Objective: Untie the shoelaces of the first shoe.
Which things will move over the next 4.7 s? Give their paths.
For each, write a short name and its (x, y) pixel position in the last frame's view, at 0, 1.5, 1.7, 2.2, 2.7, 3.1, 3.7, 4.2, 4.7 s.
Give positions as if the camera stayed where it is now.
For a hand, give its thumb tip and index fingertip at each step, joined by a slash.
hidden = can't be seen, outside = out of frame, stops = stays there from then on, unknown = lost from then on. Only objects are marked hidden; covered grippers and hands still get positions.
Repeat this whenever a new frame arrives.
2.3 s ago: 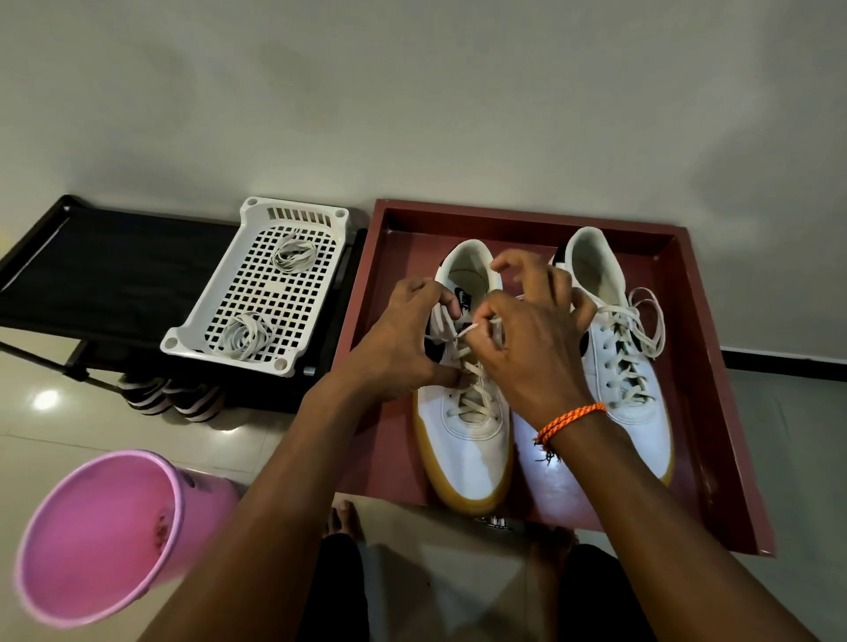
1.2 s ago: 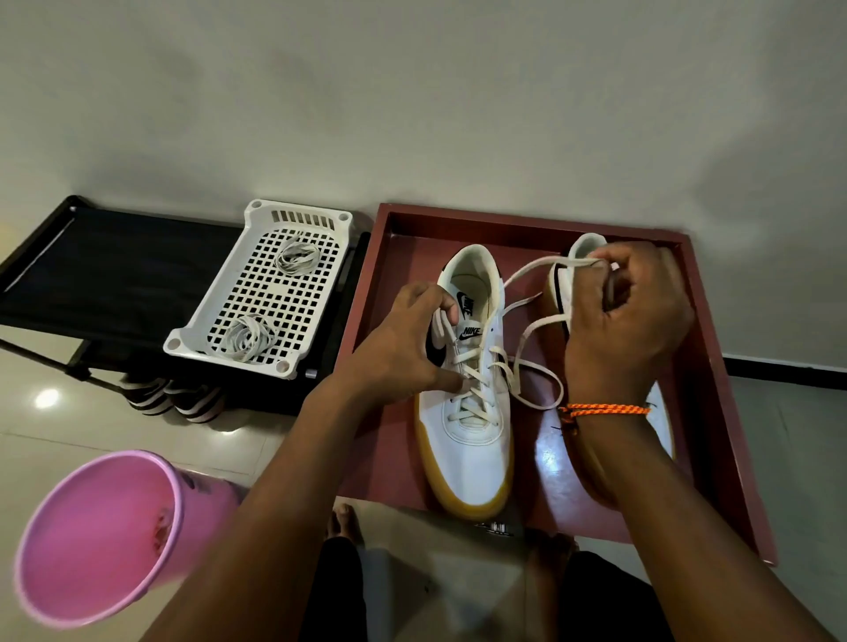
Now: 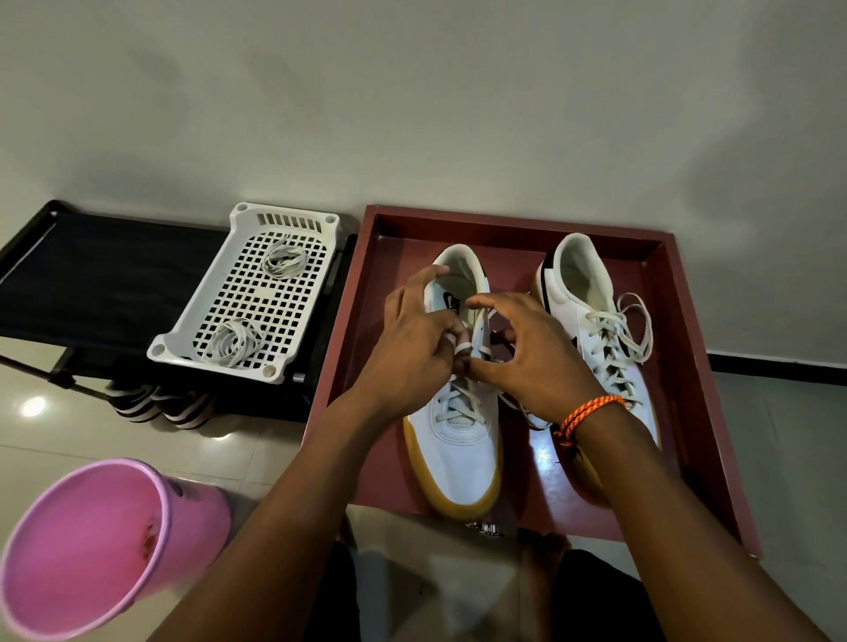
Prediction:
white shoelace: (461, 377) (459, 382) (453, 372) (456, 380) (455, 382) (453, 364) (453, 378) (457, 357) (454, 364)
left hand: (448, 338)/(464, 347) (460, 331)/(463, 331) (451, 316)/(459, 328) (462, 334)/(465, 333) (464, 327)/(469, 329) (441, 299)/(450, 315) (454, 326)/(461, 330) (424, 288)/(435, 295) (446, 304)/(452, 325)

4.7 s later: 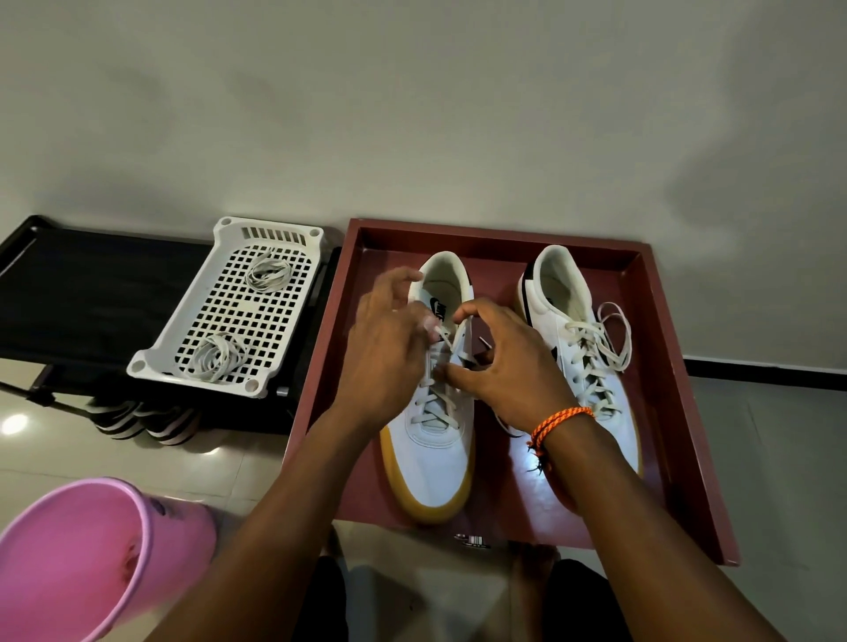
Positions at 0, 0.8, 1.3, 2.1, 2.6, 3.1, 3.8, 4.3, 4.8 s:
white shoelace: (435, 376) (434, 368) (435, 379) (430, 381) (434, 392) (431, 387) (424, 392) stops
left hand: (426, 316)/(434, 337) (408, 302)/(423, 306) (429, 314)/(436, 335) (398, 301)/(401, 280) (429, 334)/(418, 311) (419, 329)/(409, 299) (419, 332)/(413, 304) (421, 330)/(416, 304) (420, 329)/(420, 304)
right hand: (436, 368)/(455, 318) (436, 369)/(456, 320) (438, 368)/(456, 320) (435, 371)/(455, 322) (446, 357)/(450, 317) (449, 355)/(431, 352) (427, 365)/(434, 372) (423, 365)/(420, 374) (431, 359)/(423, 364)

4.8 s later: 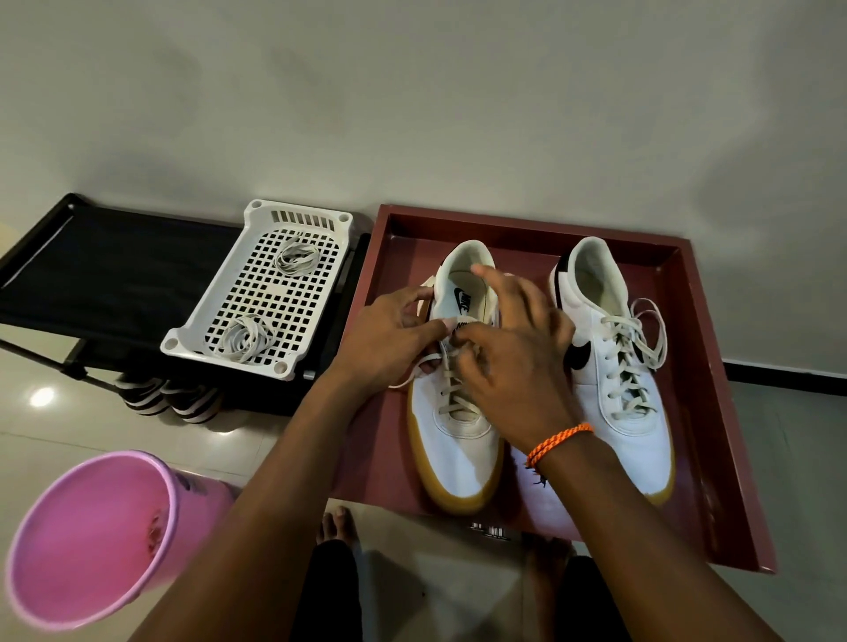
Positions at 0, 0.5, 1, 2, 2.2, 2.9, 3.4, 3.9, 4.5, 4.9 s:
white shoelace: (451, 379) (457, 376) (460, 374) (461, 376) (447, 376) (460, 380) (457, 381) (465, 376) (495, 373) (478, 377)
left hand: (453, 318)/(454, 293) (449, 320)/(449, 296) (448, 321)/(452, 297) (450, 320)/(451, 294) (450, 318)/(454, 293) (447, 319)/(453, 289) (449, 319)/(458, 290) (450, 320)/(457, 290) (446, 321)/(455, 292) (442, 314)/(476, 303)
right hand: (463, 349)/(454, 354) (473, 340)/(461, 339) (478, 331)/(468, 335) (475, 337)/(466, 341) (454, 362)/(453, 374) (469, 343)/(463, 347) (463, 346)/(461, 360) (476, 325)/(482, 345) (556, 277)/(546, 280) (535, 323)/(532, 302)

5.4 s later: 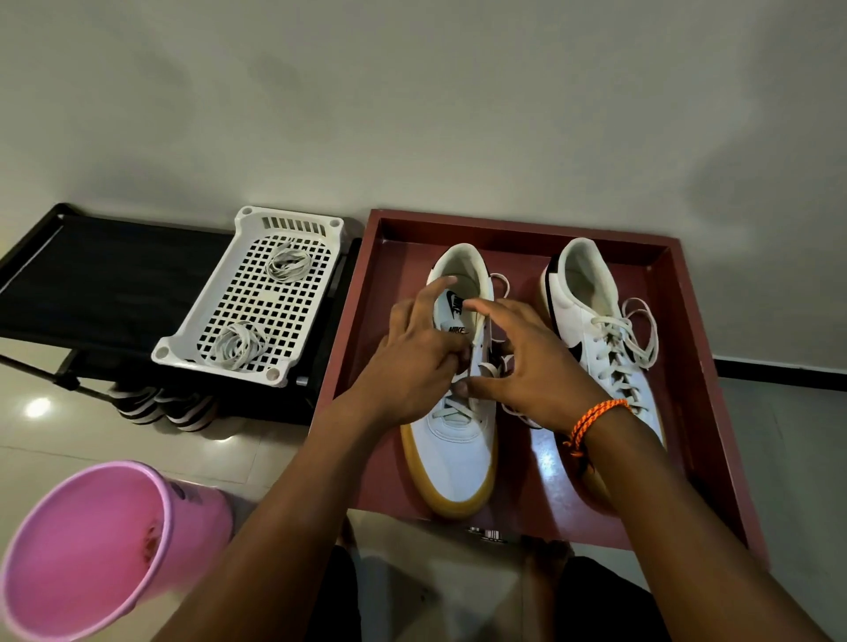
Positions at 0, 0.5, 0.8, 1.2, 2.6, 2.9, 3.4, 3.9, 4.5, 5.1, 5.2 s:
white shoelace: (458, 392) (451, 379) (454, 387) (455, 379) (460, 382) (455, 364) (455, 363) (453, 365) (452, 364) (457, 370) (462, 380)
left hand: (455, 354)/(468, 371) (421, 359)/(445, 367) (467, 332)/(474, 338) (466, 335)/(467, 347) (465, 346)/(467, 348) (429, 308)/(449, 299) (439, 316)/(454, 313) (441, 316)/(457, 309) (436, 298)/(450, 303) (453, 315)/(463, 316) (473, 337)/(475, 340)
right hand: (457, 387)/(467, 297) (453, 381)/(471, 294) (458, 377)/(474, 292) (458, 367)/(481, 286) (454, 367)/(479, 307) (456, 370)/(483, 309) (457, 369)/(482, 307) (455, 372)/(478, 306) (451, 389)/(476, 304) (460, 365)/(477, 303) (463, 363)/(478, 303)

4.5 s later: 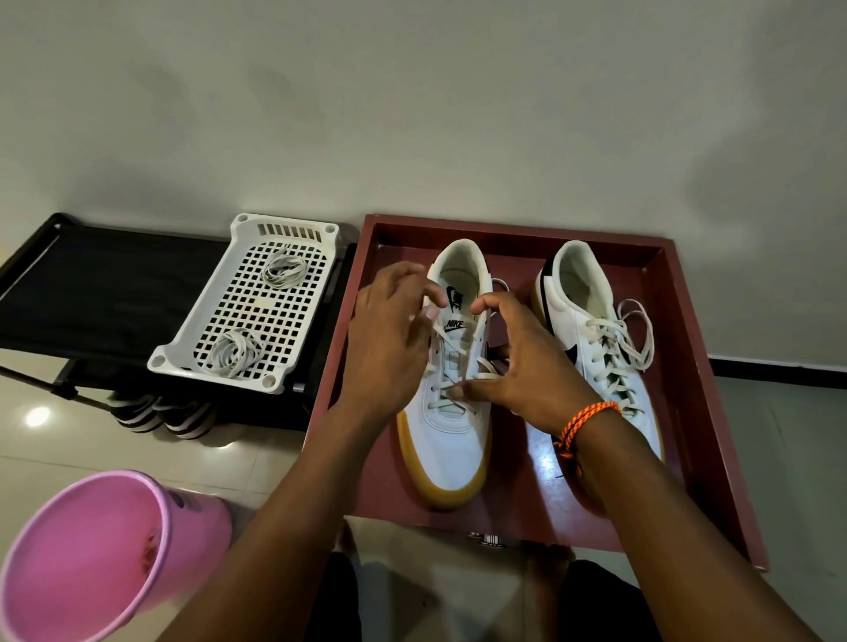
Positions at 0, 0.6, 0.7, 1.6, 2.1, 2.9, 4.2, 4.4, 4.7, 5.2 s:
white shoelace: (447, 368) (453, 374) (458, 384) (450, 367) (449, 371) (456, 387) (453, 384) (453, 384) (443, 383) (435, 382)
left hand: (431, 303)/(445, 306) (448, 319)/(459, 320) (468, 341)/(470, 344) (418, 297)/(433, 312) (432, 306)/(449, 319) (463, 352)/(463, 353) (445, 333)/(434, 308) (423, 335)/(437, 306) (444, 332)/(432, 307) (439, 328)/(433, 306)
right hand: (447, 393)/(471, 307) (456, 369)/(472, 306) (459, 366)/(473, 307) (457, 363)/(474, 310) (456, 375)/(471, 308) (457, 373)/(471, 309) (465, 356)/(472, 309) (489, 355)/(466, 318) (451, 360)/(438, 359) (444, 369)/(446, 380)

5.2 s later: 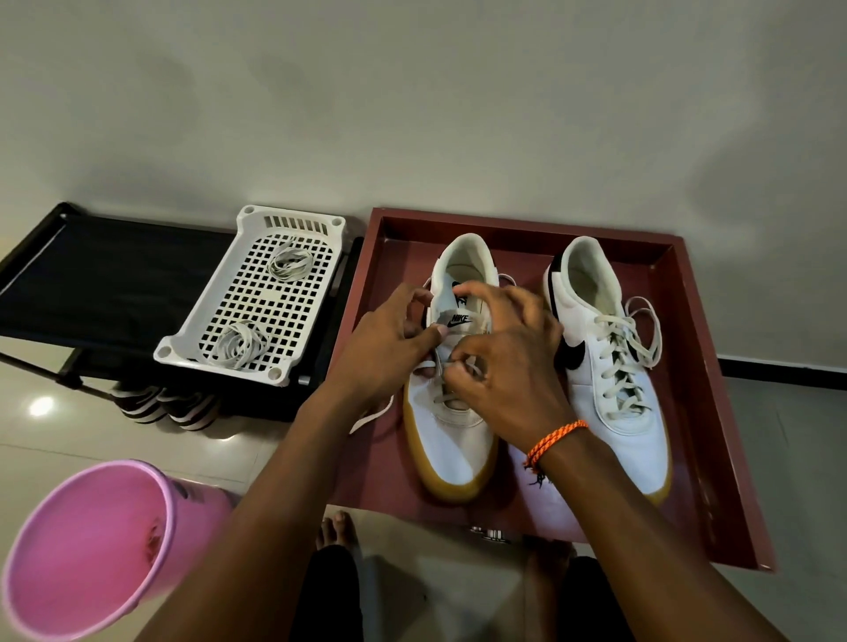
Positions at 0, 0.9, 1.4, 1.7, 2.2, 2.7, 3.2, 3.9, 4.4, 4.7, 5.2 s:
right hand: (450, 364)/(453, 376) (459, 351)/(445, 354) (465, 346)/(457, 358) (463, 351)/(467, 369) (461, 352)/(464, 368) (455, 360)/(453, 373) (457, 359)/(455, 375) (464, 349)/(469, 365) (463, 349)/(464, 363) (449, 360)/(443, 371) (450, 362)/(447, 377)

